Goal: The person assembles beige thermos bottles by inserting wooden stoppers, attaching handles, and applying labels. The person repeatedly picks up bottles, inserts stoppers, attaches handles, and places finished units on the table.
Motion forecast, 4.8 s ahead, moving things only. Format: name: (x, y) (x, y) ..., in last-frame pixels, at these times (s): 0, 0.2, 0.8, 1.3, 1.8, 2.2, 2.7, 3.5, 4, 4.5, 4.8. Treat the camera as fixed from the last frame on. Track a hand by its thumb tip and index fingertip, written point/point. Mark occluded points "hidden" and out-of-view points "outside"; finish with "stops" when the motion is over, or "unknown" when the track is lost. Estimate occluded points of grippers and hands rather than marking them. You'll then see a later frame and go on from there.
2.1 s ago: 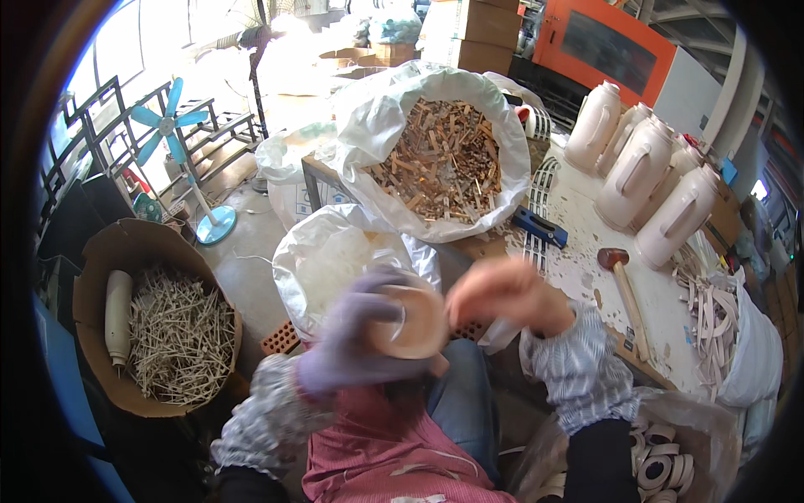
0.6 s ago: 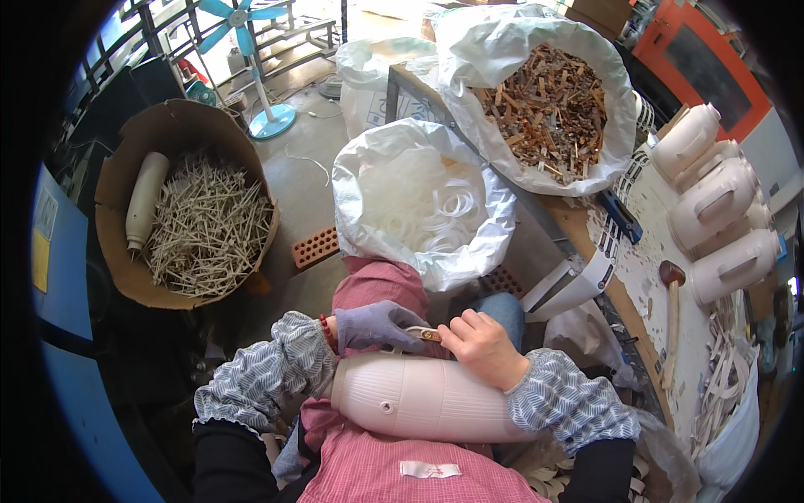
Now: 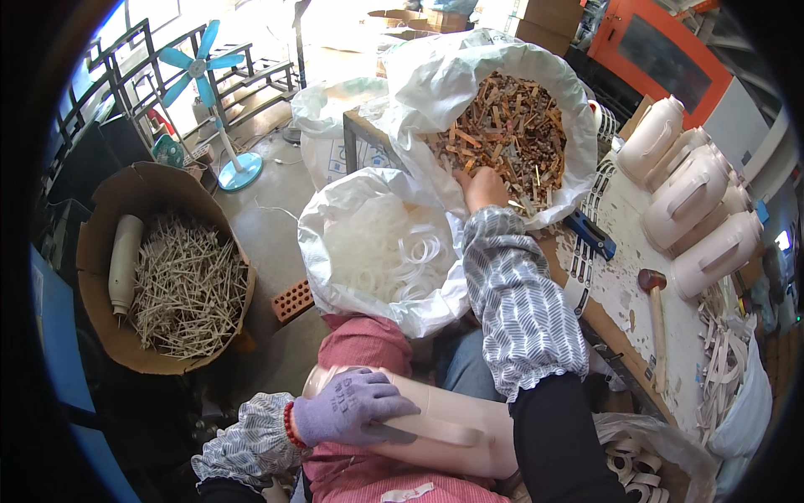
beige thermos bottle: (421, 425) (422, 420) (400, 427) (409, 419) (425, 419) (533, 354) (530, 337) (362, 374) (398, 333) (442, 343) (427, 348)
wooden-handled mallet: (657, 321) (657, 321) (657, 321) (657, 321) (657, 321) (648, 307) (604, 292) (661, 334) stops
round beige base cap: hidden hidden hidden hidden hidden hidden hidden hidden hidden (609, 407) (572, 374)
copper-coloured trim strip: hidden hidden hidden hidden hidden (582, 304) (569, 287) (412, 323) (403, 273) (442, 277) (450, 283)
copper-coloured trim strip: hidden (490, 172) (399, 452) (389, 458) hidden hidden hidden hidden hidden hidden hidden
left hand: (404, 440)/(414, 413) (388, 454)/(407, 429) (384, 483)/(388, 434) (376, 474)/(379, 445) (403, 449)/(413, 418) (478, 306)/(486, 289) (493, 250)/(488, 245) (327, 288)/(337, 285) (307, 292)/(331, 299) (347, 313)/(356, 312) (326, 354)/(327, 333)
right hand: (456, 175)/(469, 184) (479, 168)/(486, 178) (410, 461)/(404, 445) (402, 469)/(408, 463) (437, 449)/(437, 422) (637, 289)/(657, 278) (588, 284)/(601, 274) (605, 434)/(601, 438) (543, 478)/(554, 473) (602, 430)/(610, 414) (551, 413)/(572, 386)

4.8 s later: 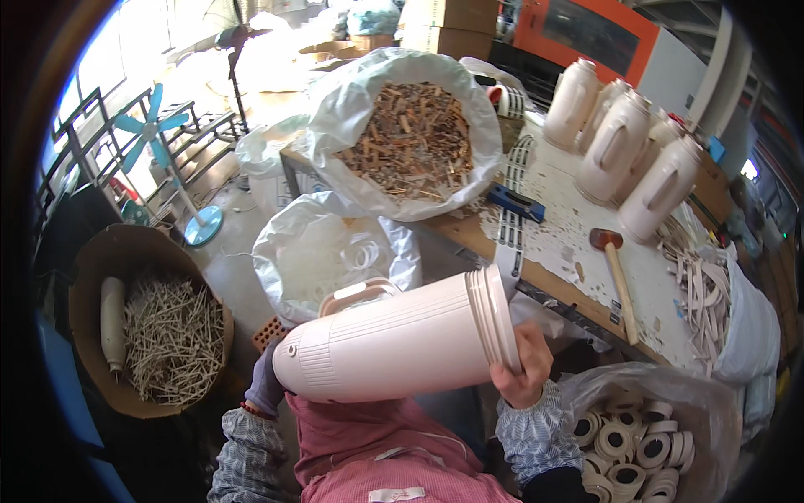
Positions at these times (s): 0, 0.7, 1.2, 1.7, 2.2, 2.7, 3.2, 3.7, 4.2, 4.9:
beige thermos bottle: (387, 342) (334, 380) (347, 341) (360, 340) (400, 414) (400, 434) (400, 434) (406, 430) (415, 417) (588, 140)
round beige base cap: (498, 321) (418, 415) hidden hidden hidden hidden hidden hidden hidden hidden
U-shaped beige carry handle: hidden hidden hidden (688, 295) (674, 303) (641, 320) (453, 277) (361, 315) (389, 293) (559, 115)
copper-coloured trim strip: (389, 276) (405, 283) (421, 289) hidden hidden hidden hidden hidden hidden hidden
left hand: (296, 362)/(294, 343) (334, 389)/(368, 362) (290, 308)/(291, 279) (346, 325)/(337, 307) (394, 467)/(425, 444) (526, 353)/(568, 343) (409, 368)/(398, 354) (358, 401)/(358, 393) (366, 384)/(375, 382) (325, 330)/(338, 314)
right hand: (490, 363)/(501, 332) (400, 350)/(391, 359) (686, 319)/(711, 302) (664, 323)/(676, 307) (706, 316)/(703, 305) (653, 324)/(641, 290) (478, 365)/(471, 368) (427, 381)/(416, 374) (443, 366)/(429, 354) (636, 154)/(643, 141)

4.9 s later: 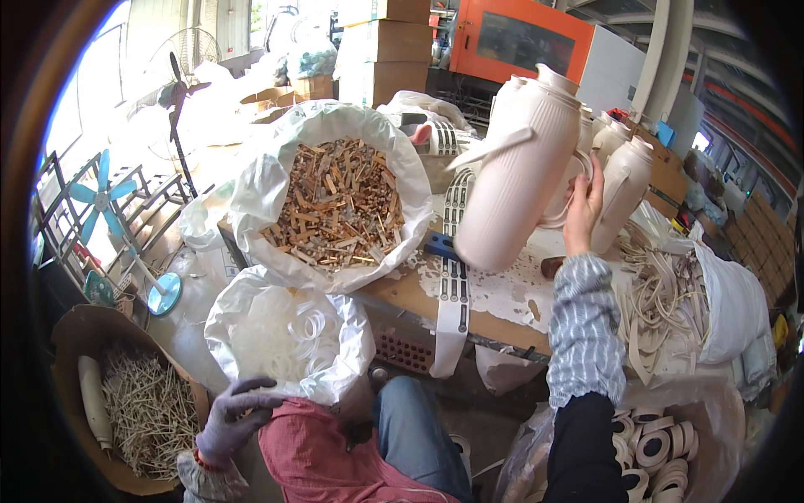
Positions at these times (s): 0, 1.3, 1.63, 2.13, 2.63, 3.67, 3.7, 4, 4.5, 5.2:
beige thermos bottle: (521, 170) hidden (495, 130) stops
beige thermos bottle: hidden outside outside outside outside (307, 443) (305, 443) (302, 440) (302, 441) (273, 455)
U-shaped beige carry handle: (487, 148) hidden (476, 132) stops
left hand: (272, 420)/(279, 406) outside outside outside outside (259, 411)/(243, 371) (261, 416)/(245, 375) (271, 410)/(259, 381) (294, 432)/(265, 388) (201, 456)/(187, 433)
right hand: (577, 176)/(584, 159) (408, 358)/(410, 344) unknown

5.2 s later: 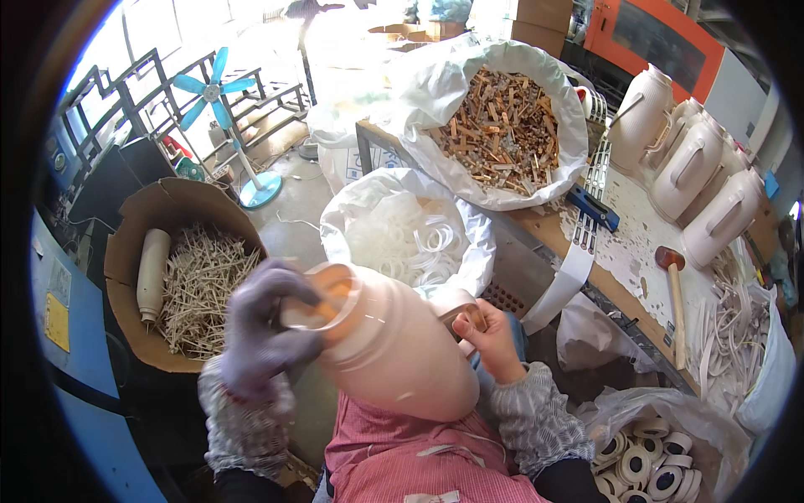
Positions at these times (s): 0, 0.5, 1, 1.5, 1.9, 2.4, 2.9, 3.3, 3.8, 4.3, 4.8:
beige thermos bottle: (392, 346) (273, 330) (190, 304) (365, 263) (434, 270) (414, 277) (420, 293) (433, 391) (428, 395) (427, 419) (428, 421)
translucent sealing ring: hidden hidden (440, 239) (546, 247) (518, 235) (485, 276) hidden hidden hidden hidden hidden
copper-coloured trim strip: hidden hidden hidden hidden hidden hidden hidden hidden hidden (458, 211) (421, 361)
left hand: (313, 328)/(306, 297) (205, 316)/(203, 310) (161, 265)/(143, 250) (386, 283)/(377, 239) (500, 284)/(500, 193) (484, 309)/(504, 229) (493, 347)/(521, 280) (323, 374)/(310, 340) (447, 409)/(449, 377) (413, 384)/(418, 351) (417, 377)/(415, 347)
right hand: (450, 326)/(454, 310) (417, 267)/(413, 258) (449, 236)/(445, 231) (539, 248)/(533, 255) (516, 255)/(513, 238) (483, 290)/(472, 283) (489, 345)/(483, 338) (480, 158)/(475, 155) (517, 133)/(517, 127) (474, 217)/(468, 212) (439, 362)/(433, 350)

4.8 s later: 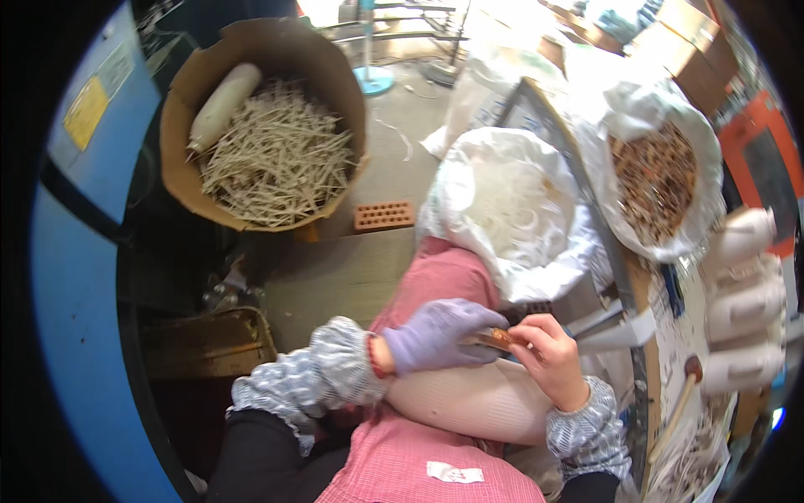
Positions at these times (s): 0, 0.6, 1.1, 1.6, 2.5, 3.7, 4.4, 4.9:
beige thermos bottle: (471, 397) (473, 400) (472, 397) (501, 410) (503, 365) (485, 369) (579, 402) (516, 386)
copper-coloured trim strip: (499, 337) hidden hidden (541, 370) hidden hidden hidden (557, 344)
copper-coloured trim strip: hidden hidden hidden hidden (665, 200) (474, 402) hidden hidden
left hand: (484, 350)/(498, 321) (499, 348)/(493, 330) (506, 343)/(495, 337) (528, 376)/(521, 357) (482, 400)/(513, 386) (437, 400)/(473, 384) (554, 352)/(578, 316) (535, 279)/(533, 282)
right hand: (513, 347)/(517, 334) (521, 352)/(515, 336) (530, 352)/(522, 337) (556, 355)/(557, 343) (666, 202)/(667, 196) (478, 417)/(483, 405) (605, 406)/(605, 392) (567, 486)/(573, 483)

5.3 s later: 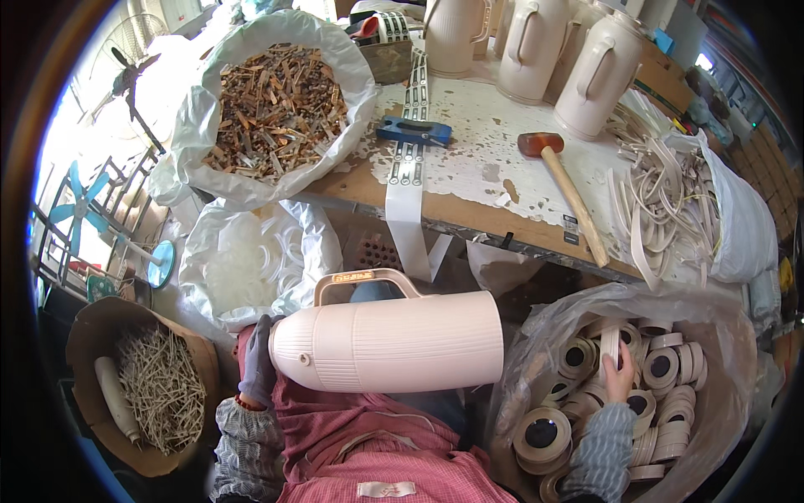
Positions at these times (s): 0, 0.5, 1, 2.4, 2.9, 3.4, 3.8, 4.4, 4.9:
beige thermos bottle: (387, 343) (335, 350) (271, 406) (326, 424) (326, 424) (322, 428) (274, 429) (486, 45) (463, 24)
round beige base cap: (611, 346) (416, 333) (385, 410) hidden hidden hidden hidden hidden hidden
U-shaped beige carry handle: hidden hidden hidden (318, 163) (282, 289) (232, 336) (222, 351) (452, 46) (458, 25)
copper-coloured trim strip: (353, 277) (299, 294) hidden hidden hidden hidden hidden hidden hidden
left hand: (264, 322)/(283, 319) (274, 374)/(266, 348) (171, 385)/(159, 343) (280, 331)/(276, 279) (264, 390)/(268, 386) (281, 405)/(293, 400) (248, 411)/(243, 397) (225, 416)/(225, 405) (265, 391)/(266, 379)
right hand: (605, 359)/(615, 345) (410, 393)/(409, 362) (360, 358)/(346, 366) (417, 340)/(394, 321) (329, 348)/(321, 350) (340, 375)/(328, 362) (319, 349)/(295, 350) (558, 72)/(560, 68) (454, 110)/(460, 89)

